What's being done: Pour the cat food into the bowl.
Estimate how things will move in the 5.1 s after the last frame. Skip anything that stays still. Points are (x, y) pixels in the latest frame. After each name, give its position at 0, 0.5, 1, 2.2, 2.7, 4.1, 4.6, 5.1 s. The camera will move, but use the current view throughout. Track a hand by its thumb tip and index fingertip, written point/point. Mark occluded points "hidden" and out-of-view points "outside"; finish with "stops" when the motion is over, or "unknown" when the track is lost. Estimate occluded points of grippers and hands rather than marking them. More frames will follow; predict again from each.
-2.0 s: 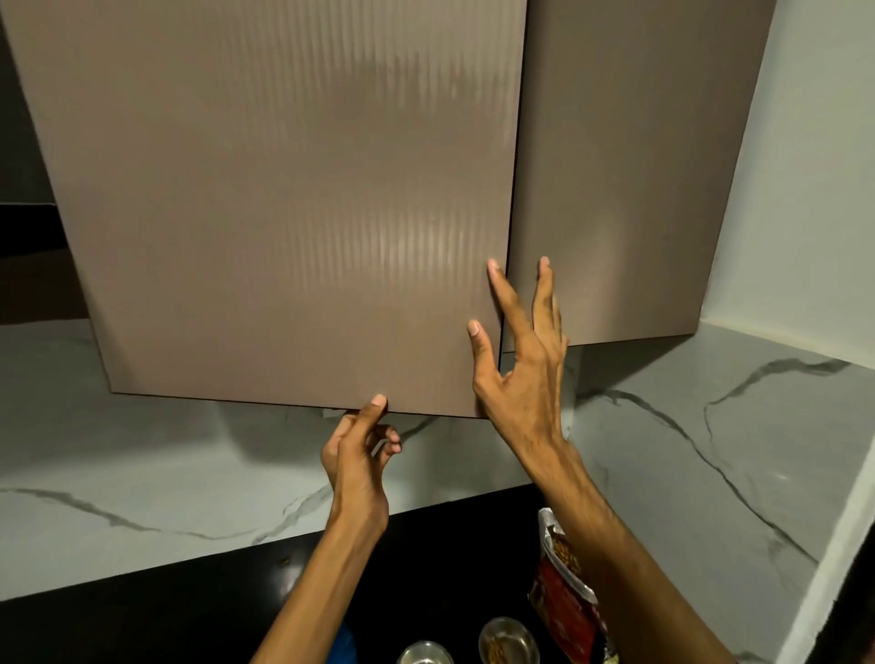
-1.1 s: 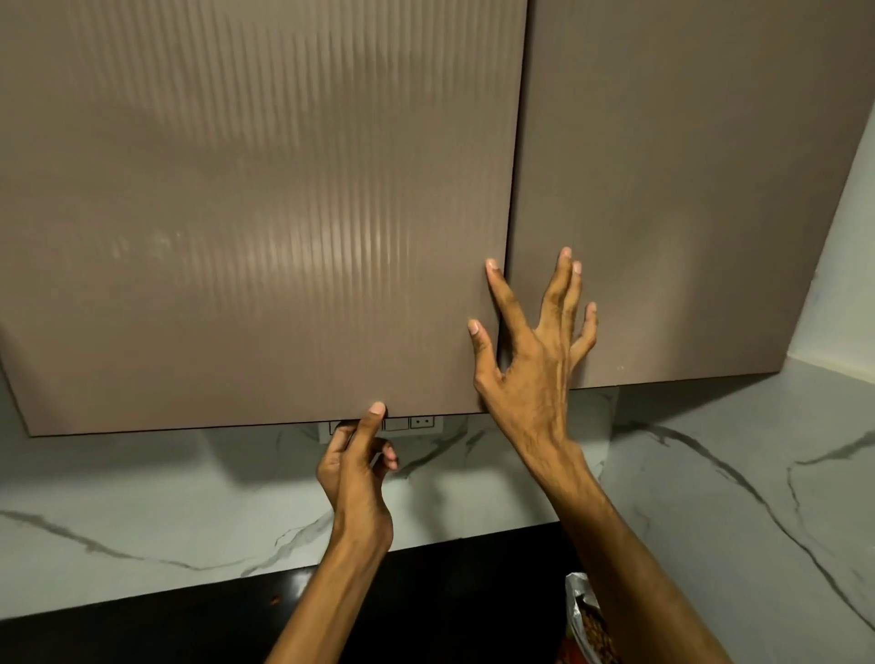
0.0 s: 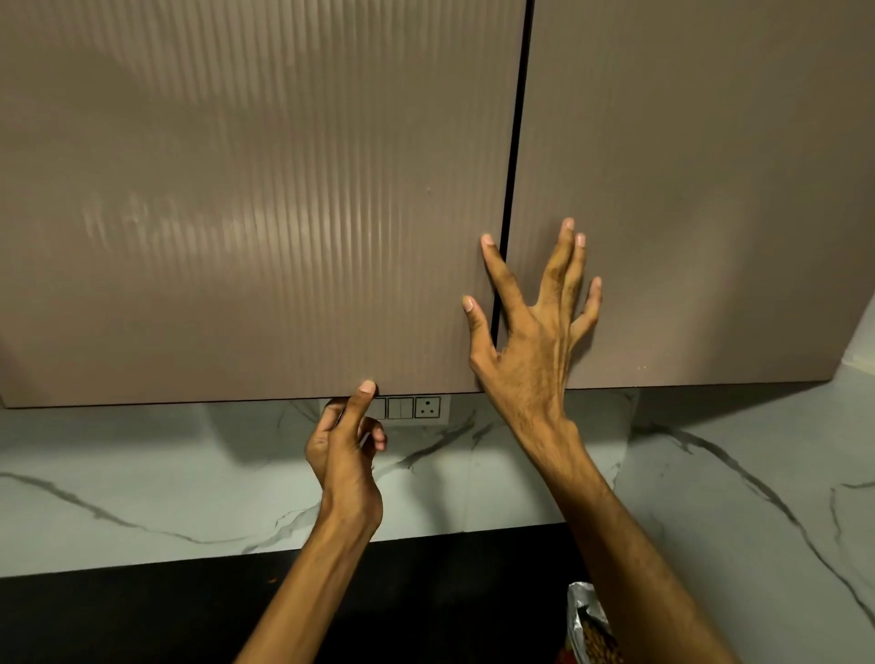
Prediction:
ribbed taupe cabinet door: (239, 192) (400, 330) (400, 330) (400, 330) (400, 330) hidden hidden hidden
plain taupe cabinet door: (704, 185) (628, 353) (628, 353) (628, 353) (628, 353) hidden hidden hidden
red and black cat food bag: (589, 635) (589, 635) (589, 635) (589, 635) (589, 635) outside outside outside
left hand: (372, 387)/(369, 399) (398, 417)/(397, 412) (457, 462)/(456, 458) (544, 651)/(549, 655) outside (569, 659)/(583, 657) outside outside
right hand: (470, 291)/(501, 235) (489, 330)/(512, 277) (532, 422)/(556, 375) outside outside (651, 645)/(625, 642) (641, 648)/(617, 646) (653, 646)/(626, 640)

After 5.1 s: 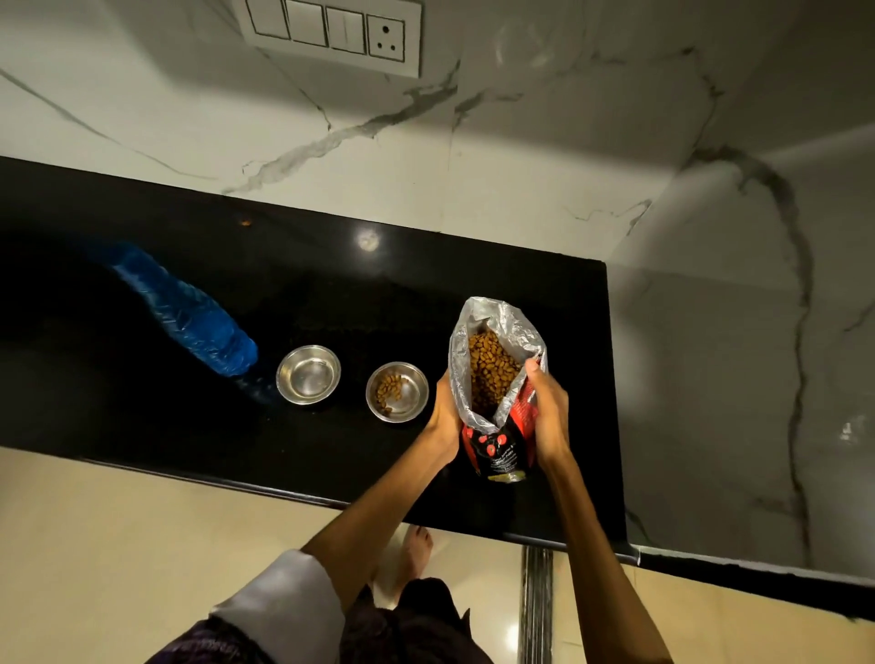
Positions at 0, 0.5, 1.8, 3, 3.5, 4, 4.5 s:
red and black cat food bag: (496, 392) (484, 426) (463, 456) (462, 454) (463, 450) stops
left hand: (465, 361)/(492, 365) (441, 385)/(488, 391) (408, 416)/(465, 420) (403, 426)/(469, 430) (402, 422)/(468, 425) stops
right hand: (526, 360)/(518, 351) (499, 381)/(499, 375) (448, 397)/(467, 391) (430, 390)/(466, 396) (437, 386)/(467, 400) (438, 386)/(461, 404) (432, 382)/(458, 405)

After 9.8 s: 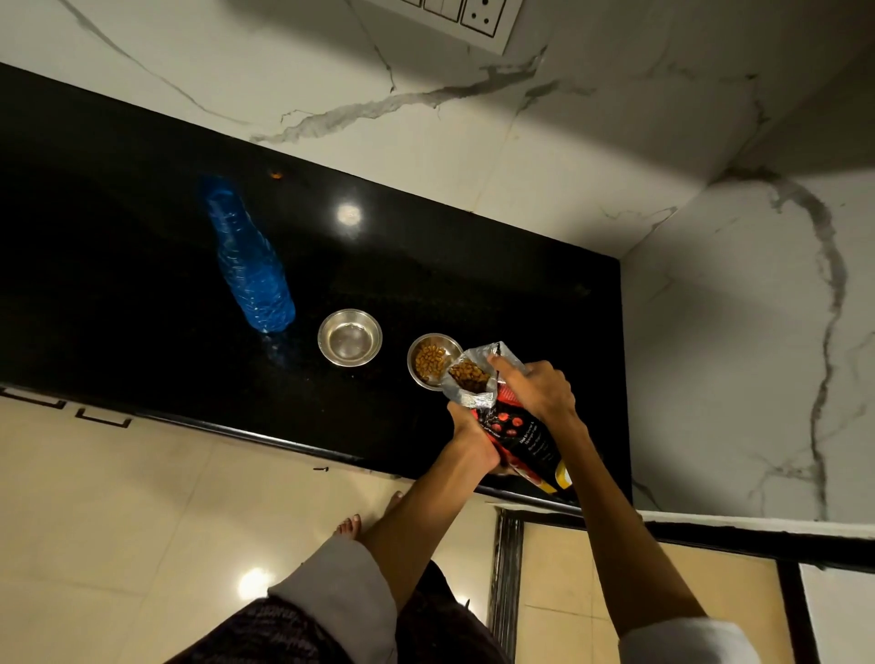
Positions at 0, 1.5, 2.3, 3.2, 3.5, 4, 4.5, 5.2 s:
right hand: (496, 352)/(511, 391) (495, 357)/(510, 387) (492, 355)/(512, 390) (494, 354)/(510, 388) (491, 354)/(509, 390) (489, 354)/(504, 388) (493, 355)/(507, 374) (497, 356)/(514, 372)

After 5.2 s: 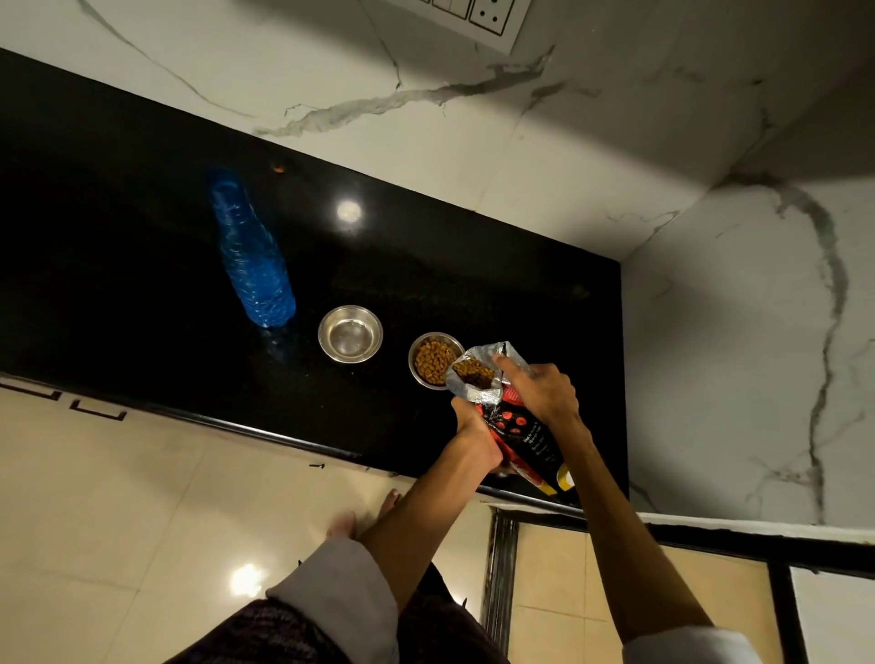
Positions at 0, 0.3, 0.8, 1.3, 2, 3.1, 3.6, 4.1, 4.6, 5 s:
left hand: (464, 384)/(514, 395) (463, 382)/(515, 394) (467, 385)/(513, 397) (463, 382)/(515, 400) (460, 379)/(516, 408) (458, 385)/(514, 407) (452, 379)/(510, 404) (457, 387)/(516, 412) (460, 394)/(515, 415) (464, 391)/(526, 413)

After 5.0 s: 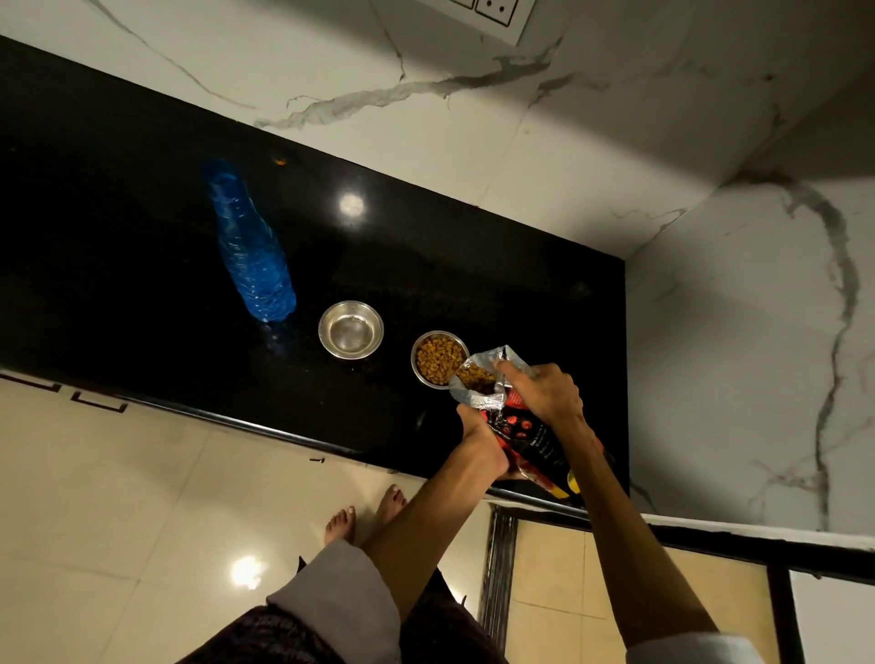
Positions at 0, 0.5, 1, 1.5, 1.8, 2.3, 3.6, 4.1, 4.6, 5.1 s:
red and black cat food bag: (515, 419) (515, 419) (517, 422) (518, 423) (516, 421) (523, 424) (560, 380) (565, 363) stops
left hand: (464, 389)/(526, 412) (463, 384)/(525, 404) (470, 389)/(522, 406) (473, 389)/(527, 401) (471, 387)/(518, 401) (477, 389)/(500, 405) (542, 346)/(535, 349) (537, 343)/(550, 343) (538, 335)/(547, 337) (542, 336)/(552, 341)
right hand: (495, 360)/(518, 374) (495, 359)/(515, 372) (504, 364)/(521, 379) (505, 364)/(524, 377) (503, 360)/(520, 378) (518, 361)/(532, 363) (598, 355)/(579, 346) (598, 362)/(586, 354) (609, 375)/(593, 375) (618, 373)/(602, 359)

